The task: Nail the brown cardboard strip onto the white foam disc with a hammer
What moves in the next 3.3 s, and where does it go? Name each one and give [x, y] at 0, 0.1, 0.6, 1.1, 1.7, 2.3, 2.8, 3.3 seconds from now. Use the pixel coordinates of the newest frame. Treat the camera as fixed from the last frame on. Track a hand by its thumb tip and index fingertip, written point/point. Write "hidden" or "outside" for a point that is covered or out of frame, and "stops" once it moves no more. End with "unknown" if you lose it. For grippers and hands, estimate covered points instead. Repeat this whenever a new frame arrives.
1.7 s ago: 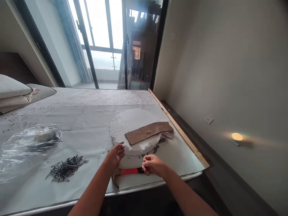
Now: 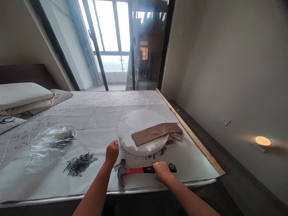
red and black claw hammer: [144, 170] [145, 169] [162, 145] [163, 144] [156, 145] [157, 144] [155, 146] [152, 148]
metal nail: [117, 142] [116, 140] hidden hidden [133, 135] [133, 135] stops
left hand: [117, 142]/[118, 147] [116, 141]/[118, 145] [140, 146]/[135, 141] [137, 144]/[134, 140] [134, 135]/[136, 136] [134, 136]/[135, 137] [134, 136]/[136, 138] [135, 137]/[137, 139]
right hand: [157, 173]/[154, 170] [160, 171]/[157, 169] [166, 162]/[165, 159] [168, 161]/[167, 157] [157, 157]/[161, 160] [159, 155]/[161, 160] [157, 158]/[160, 163] [156, 159]/[157, 164]

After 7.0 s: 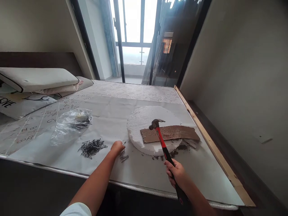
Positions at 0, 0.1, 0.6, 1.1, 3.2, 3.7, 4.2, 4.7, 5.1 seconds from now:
metal nail: hidden [124, 139] [145, 130] [146, 132] [145, 136] hidden hidden hidden hidden
metal nail: hidden hidden hidden hidden hidden hidden hidden [121, 144] [143, 131]

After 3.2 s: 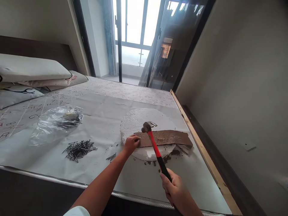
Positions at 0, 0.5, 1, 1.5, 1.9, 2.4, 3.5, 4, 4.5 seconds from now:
metal nail: hidden hidden hidden [112, 147] [137, 135] [142, 136] stops
left hand: [138, 140]/[141, 139] [124, 132]/[127, 129] [111, 156]/[112, 156] [112, 148]/[112, 147] [137, 135]/[138, 136] [142, 136]/[143, 136] [142, 138]/[144, 139] stops

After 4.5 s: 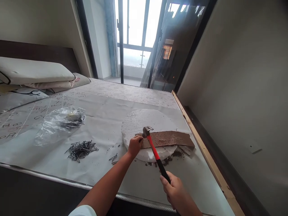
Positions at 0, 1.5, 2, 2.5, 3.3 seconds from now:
red and black claw hammer: hidden [156, 158] [159, 156] [164, 157] [165, 162]
metal nail: hidden hidden [121, 144] [145, 136] [146, 138]
left hand: [143, 140]/[145, 141] [120, 154]/[118, 155] [121, 146]/[121, 148] [145, 136]/[146, 137] [146, 139]/[148, 139]

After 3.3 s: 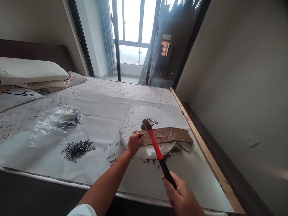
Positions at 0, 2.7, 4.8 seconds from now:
right hand: [163, 176]/[162, 185] [158, 178]/[158, 175] [162, 176]/[161, 177]

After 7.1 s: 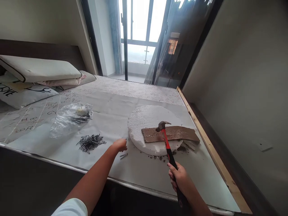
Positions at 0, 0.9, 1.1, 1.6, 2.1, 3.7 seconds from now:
red and black claw hammer: [169, 149] [174, 148] [175, 148] [171, 148] [170, 150] hidden
right hand: [167, 163]/[169, 168] [173, 161]/[174, 168] [174, 162]/[175, 168] [172, 163]/[172, 168] [173, 167]/[171, 171] unknown

